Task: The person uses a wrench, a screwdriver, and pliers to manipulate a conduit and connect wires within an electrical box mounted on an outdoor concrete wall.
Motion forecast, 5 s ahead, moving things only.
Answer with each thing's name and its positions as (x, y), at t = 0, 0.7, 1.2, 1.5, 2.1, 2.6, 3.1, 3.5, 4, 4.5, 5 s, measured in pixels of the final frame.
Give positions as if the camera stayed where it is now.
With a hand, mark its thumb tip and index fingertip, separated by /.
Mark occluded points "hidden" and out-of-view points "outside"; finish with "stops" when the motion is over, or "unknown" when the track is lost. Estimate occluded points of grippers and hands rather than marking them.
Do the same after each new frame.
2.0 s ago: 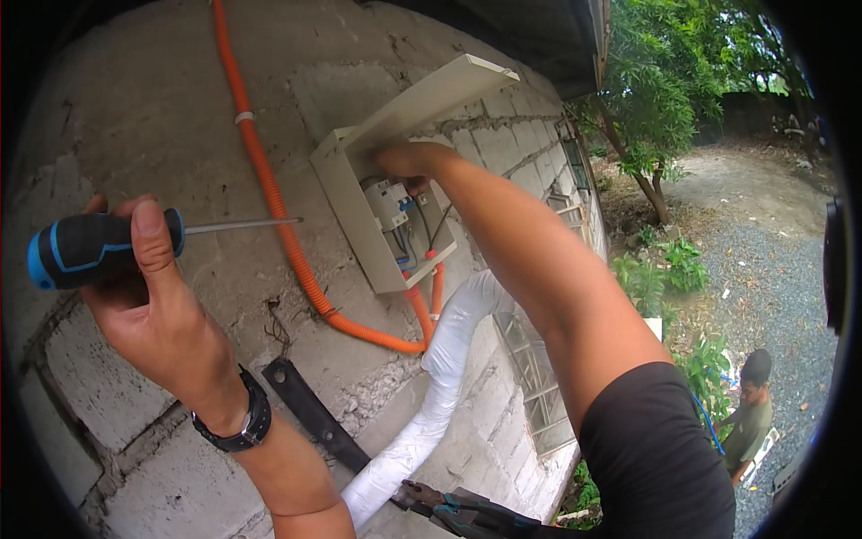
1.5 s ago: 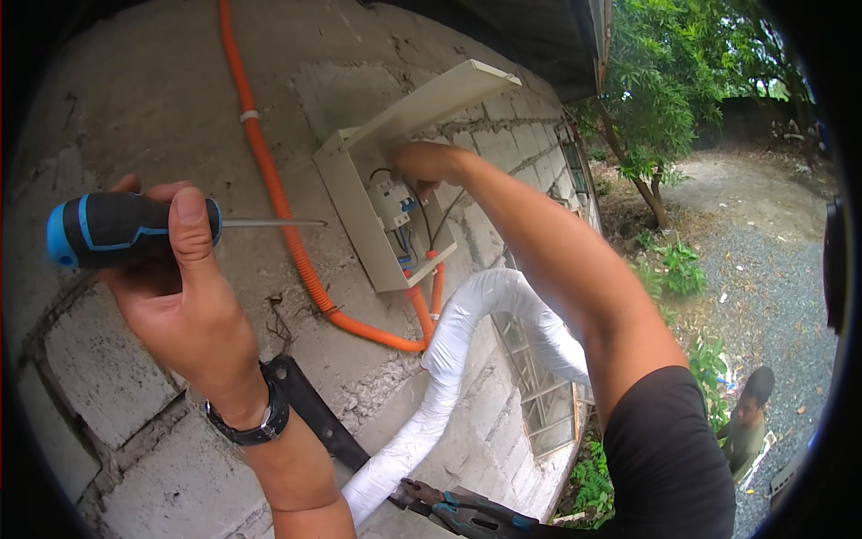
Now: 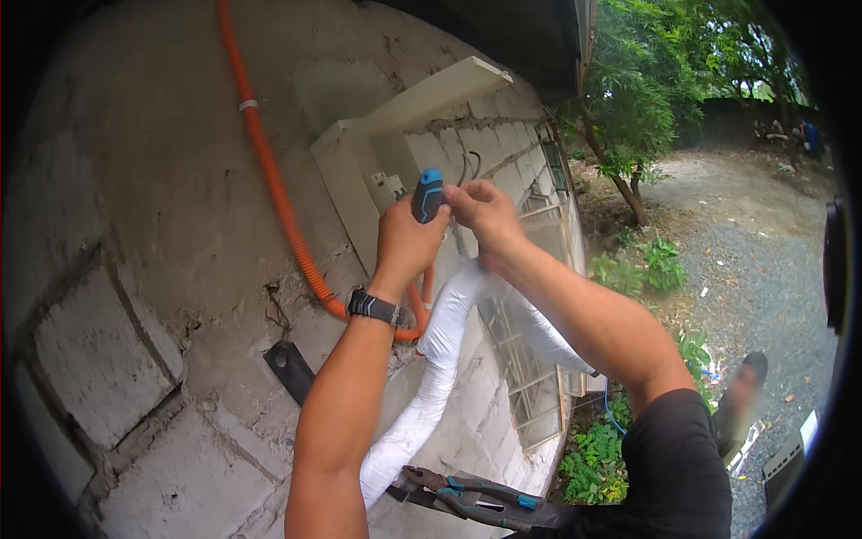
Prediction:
blue and black screwdriver: (426, 202) (433, 206) (398, 204) (414, 191) (412, 192) (411, 196) (446, 208) (458, 217) (459, 218) (462, 220) (449, 218)
teal and grey pliers: (465, 493) (465, 493) (465, 493) (465, 493) (457, 491) (515, 350) (539, 238) (528, 238) (529, 228) (529, 229) (568, 188)
pair of black wires: (466, 172) (467, 195) (451, 221) (464, 201) (463, 183) (460, 184) (483, 186) (486, 178) (488, 177) (484, 172) (481, 175)
left hand: (447, 209)/(442, 205) (454, 202)/(445, 210) (417, 202)/(416, 197) (436, 193)/(428, 198) (441, 201)/(437, 200) (437, 203)/(436, 201) (465, 216)/(458, 210) (471, 223)/(460, 213) (471, 227)/(459, 217) (471, 229)/(462, 216) (461, 226)/(452, 212)
right hand: (447, 188)/(453, 195) (476, 207)/(471, 190) (472, 209)/(483, 206) (487, 199)/(488, 188) outside/(465, 487) (553, 384)/(547, 358) (561, 287)/(530, 267) (552, 280)/(521, 262) (544, 267)/(526, 253) (526, 249)/(533, 253) (553, 200)/(561, 210)

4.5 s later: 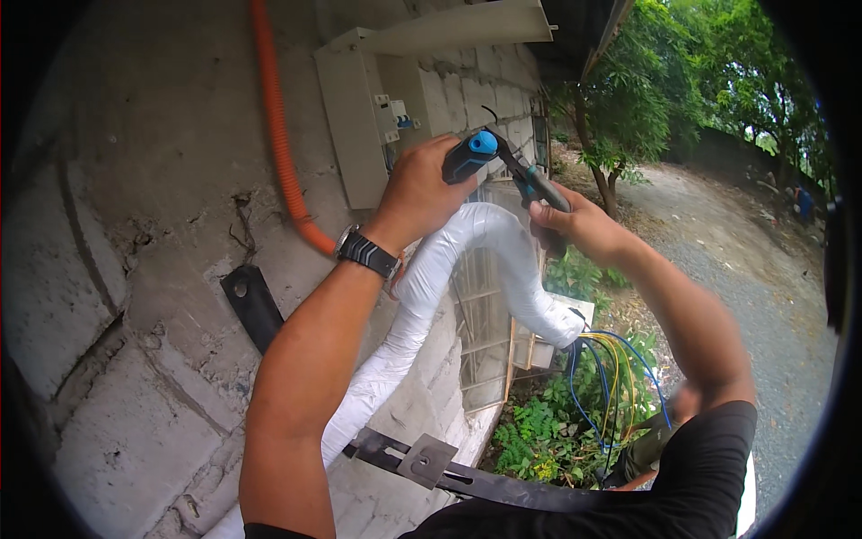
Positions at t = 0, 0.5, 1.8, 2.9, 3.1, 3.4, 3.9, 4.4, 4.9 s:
blue and black screwdriver: (466, 159) (451, 154) (445, 150) (371, 99) (379, 94) (377, 74) (376, 64) (378, 49) (370, 68)
teal and grey pliers: (531, 186) (575, 157) (583, 239) hidden hidden hidden hidden hidden hidden
pair of black wires: (490, 120) (485, 122) (448, 129) (437, 136) stops
left hand: (475, 171)/(466, 155) (463, 165)/(455, 149) (470, 172)/(463, 169) (427, 101)/(395, 108) (430, 106)/(404, 114) (440, 95)/(402, 95) (446, 78)/(402, 74) (415, 66)/(379, 72) (399, 83)/(377, 84)
right hand: (528, 204)/(530, 212) (560, 164)/(563, 177) (588, 263)/(598, 239) (650, 461)/(665, 460) (638, 460)/(655, 459) (640, 445)/(653, 442) (644, 429)/(651, 426) (672, 409)/(669, 407) (571, 400)/(552, 395)

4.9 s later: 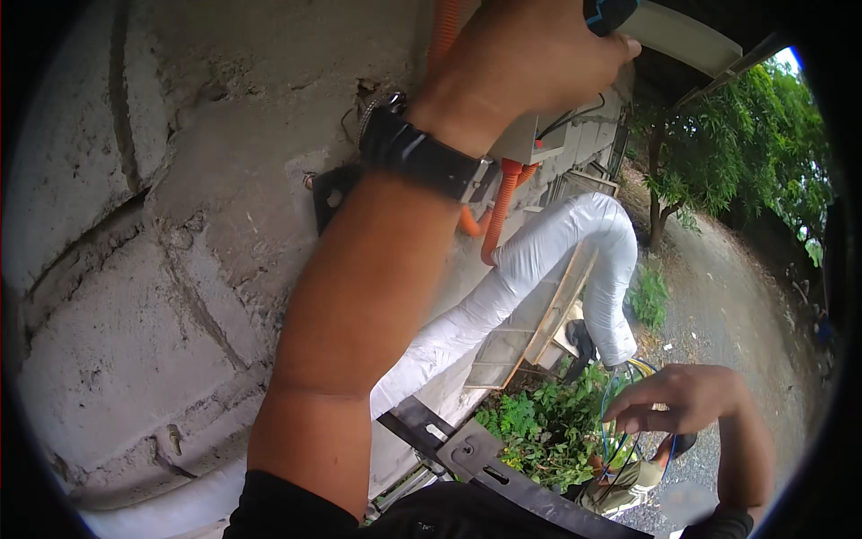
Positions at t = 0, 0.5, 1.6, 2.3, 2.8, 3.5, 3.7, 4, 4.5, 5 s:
blue and black screwdriver: (606, 13) (551, 3) (594, 115) (589, 114) (593, 57) (597, 40) (592, 35) (606, 42) (634, 40) (632, 52)
pair of black wires: (572, 116) (572, 116) (627, 142) (652, 148) (629, 127) (560, 114) (538, 135) (548, 119) (542, 183) (574, 178)
orange corrugated conduit: (533, 182) (533, 182) (533, 182) (533, 182) (533, 182) (504, 211) (497, 206) (503, 210) (502, 225) (506, 221)
left hand: (641, 47)/(599, 33) (616, 54)/(572, 30) (624, 145)/(604, 117) (618, 145)/(600, 120) (634, 103)/(602, 68) (645, 89)/(610, 55) (631, 89)/(599, 53) (642, 78)/(607, 69) (666, 78)/(622, 67) (678, 92)/(633, 84)
right hand: (628, 431)/(608, 419) (506, 203)/(529, 185) (627, 145)/(616, 120) (628, 150)/(632, 122) (556, 166)/(556, 165) (510, 218)/(512, 204) (511, 191)/(519, 173) (524, 180)/(522, 178) (530, 233)/(531, 226) (530, 197)/(534, 191)

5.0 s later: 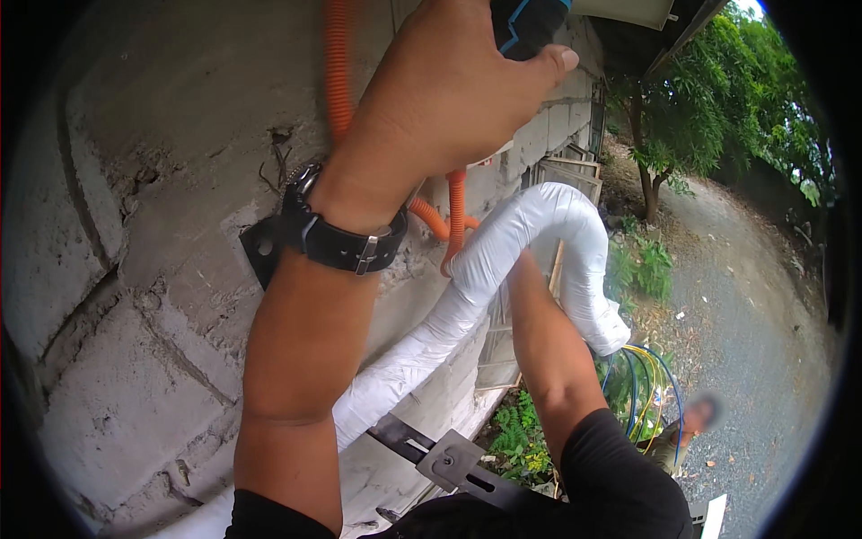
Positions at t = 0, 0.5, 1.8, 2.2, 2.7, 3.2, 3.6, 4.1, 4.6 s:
blue and black screwdriver: (525, 24) (507, 28) (638, 191) (650, 120) (647, 130) (624, 53) (581, 23) (569, 4) (568, 11)
pair of black wires: (529, 167) (556, 158) (600, 164) stops
orange corrugated conduit: (471, 222) (470, 207) hidden (489, 180) stops
left hand: (589, 54)/(535, 59) (585, 72)/(540, 34) (586, 206)/(617, 158) (580, 133)/(568, 67) outside outside outside outside outside
right hand: (489, 194)/(493, 188) (493, 173)/(505, 170) (657, 245)/(657, 176) (685, 121)/(670, 112) (660, 126)/(678, 117) (629, 61)/(653, 64) (578, 23)/(604, 17) (563, 7)/outside (563, 13)/(590, 5)

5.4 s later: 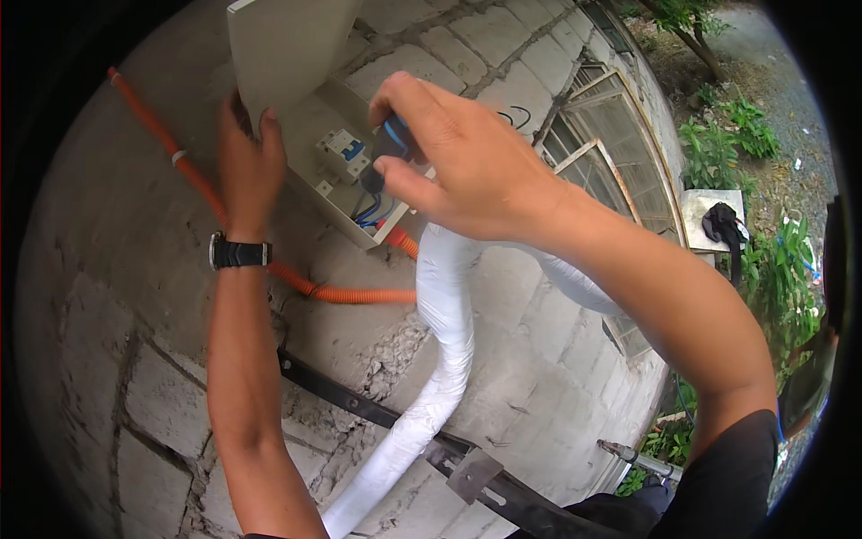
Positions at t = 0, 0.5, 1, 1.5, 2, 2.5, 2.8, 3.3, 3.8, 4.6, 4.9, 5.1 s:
blue and black screwdriver: (388, 151) (393, 153) (392, 159) (387, 166) (412, 129) (424, 120) (422, 118) (405, 109) (405, 113) (399, 103) stops
left hand: (271, 105)/(259, 88) (369, 197)/(369, 185) (377, 195)/(373, 188) (386, 184)/(383, 178) (334, 187)/(334, 171) (375, 221)/(361, 215) (383, 212)/(368, 209) (381, 210)/(369, 211) (380, 209)/(371, 209) (348, 120)/(338, 87) (384, 205)/(370, 205) (386, 213)/(379, 212)
right hand: (400, 158)/(400, 117) (399, 165)/(397, 124) (399, 166)/(400, 120) (396, 155)/(393, 94) (430, 111)/(445, 43) (440, 113)/(473, 63) (438, 106)/(471, 60) (406, 79)/(458, 51) (420, 103)/(439, 67) (416, 87)/(417, 57) (422, 95)/(422, 51) (406, 87)/(431, 48)

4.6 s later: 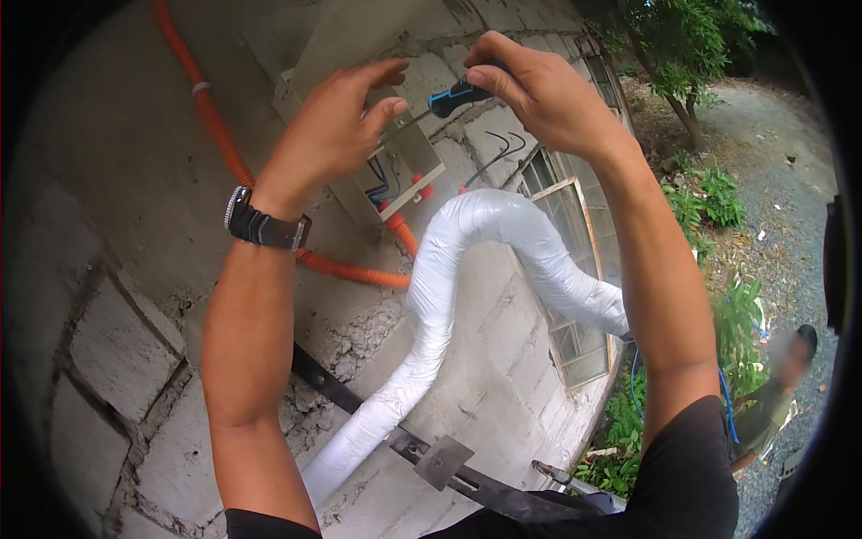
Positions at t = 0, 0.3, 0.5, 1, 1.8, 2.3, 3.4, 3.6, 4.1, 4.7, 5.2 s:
blue and black screwdriver: (450, 98) (458, 97) (452, 100) (459, 95) (457, 94) (455, 93) (450, 100) (442, 111) (470, 106) (473, 91) (472, 99)
left hand: (401, 99)/(396, 67) (394, 188)/(380, 186) (392, 197)/(385, 194) (403, 202)/(396, 195) (405, 194)/(395, 199) (404, 200)/(396, 202) (413, 208)/(401, 197) (415, 202)/(401, 193) (414, 199)/(398, 196) (398, 205)/(397, 204) (402, 206)/(399, 207)
right hand: (473, 90)/(475, 66) (481, 97)/(486, 63) (465, 87)/(487, 62) (485, 88)/(488, 60) (484, 88)/(489, 58) (481, 100)/(482, 61) (462, 103)/(481, 66) (456, 125)/(464, 83) (497, 102)/(509, 81) (495, 84)/(512, 54) (495, 92)/(512, 64)

